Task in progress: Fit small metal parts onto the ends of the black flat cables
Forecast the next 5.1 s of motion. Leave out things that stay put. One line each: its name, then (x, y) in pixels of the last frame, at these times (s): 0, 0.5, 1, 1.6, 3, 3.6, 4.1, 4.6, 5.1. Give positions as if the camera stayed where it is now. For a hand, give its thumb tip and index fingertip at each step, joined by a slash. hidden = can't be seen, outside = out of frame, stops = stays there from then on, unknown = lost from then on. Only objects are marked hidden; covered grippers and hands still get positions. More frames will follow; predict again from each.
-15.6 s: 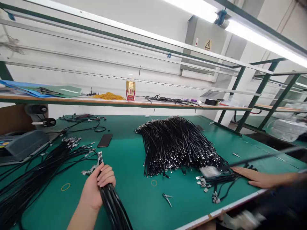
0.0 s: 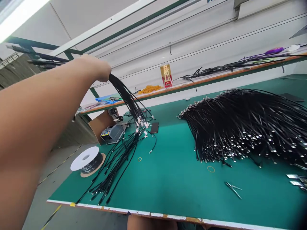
bundle of black flat cables: (111, 78) (135, 88) (150, 121) (169, 159) (173, 158) stops
left hand: (117, 77)/(101, 75) (141, 72)/(128, 75) (159, 119)/(156, 117) (172, 151)/(174, 155) (177, 159)/(176, 153) stops

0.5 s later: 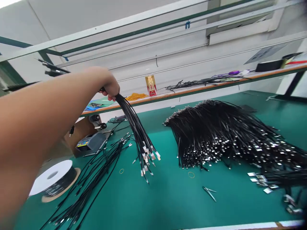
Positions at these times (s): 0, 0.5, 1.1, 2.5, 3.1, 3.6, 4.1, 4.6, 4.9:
bundle of black flat cables: (118, 97) (133, 130) (153, 169) (157, 168) stops
left hand: (125, 82)/(111, 84) (142, 128)/(140, 126) (156, 161)/(158, 164) (160, 168)/(159, 162) stops

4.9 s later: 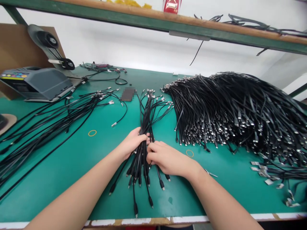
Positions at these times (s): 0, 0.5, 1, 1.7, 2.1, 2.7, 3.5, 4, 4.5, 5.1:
right hand: (154, 160)/(151, 164) (150, 173)/(155, 173) (150, 164)/(147, 169) (155, 164)/(148, 164) (157, 162)/(153, 165) (155, 156)/(150, 151) (161, 180)/(153, 183) (156, 161)/(151, 166) (148, 158)/(144, 157) (148, 154)/(141, 151)

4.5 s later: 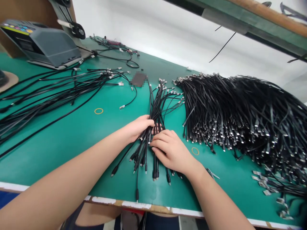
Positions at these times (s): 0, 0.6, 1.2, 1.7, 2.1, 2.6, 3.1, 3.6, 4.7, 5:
left hand: (156, 127)/(158, 123) (155, 127)/(157, 123) (157, 128)/(158, 124) (156, 130)/(157, 123) (159, 140)/(163, 124) (158, 136)/(163, 121) (155, 135)/(162, 120) (154, 133)/(161, 122) (151, 134)/(158, 123) (149, 136)/(158, 125)
right hand: (155, 148)/(150, 146) (154, 144)/(148, 140) (156, 143)/(150, 141) (160, 140)/(152, 139) (163, 131)/(159, 130) (161, 139)/(156, 140) (152, 164)/(151, 168) (154, 166)/(148, 166) (146, 171)/(146, 166) (155, 142)/(155, 140)

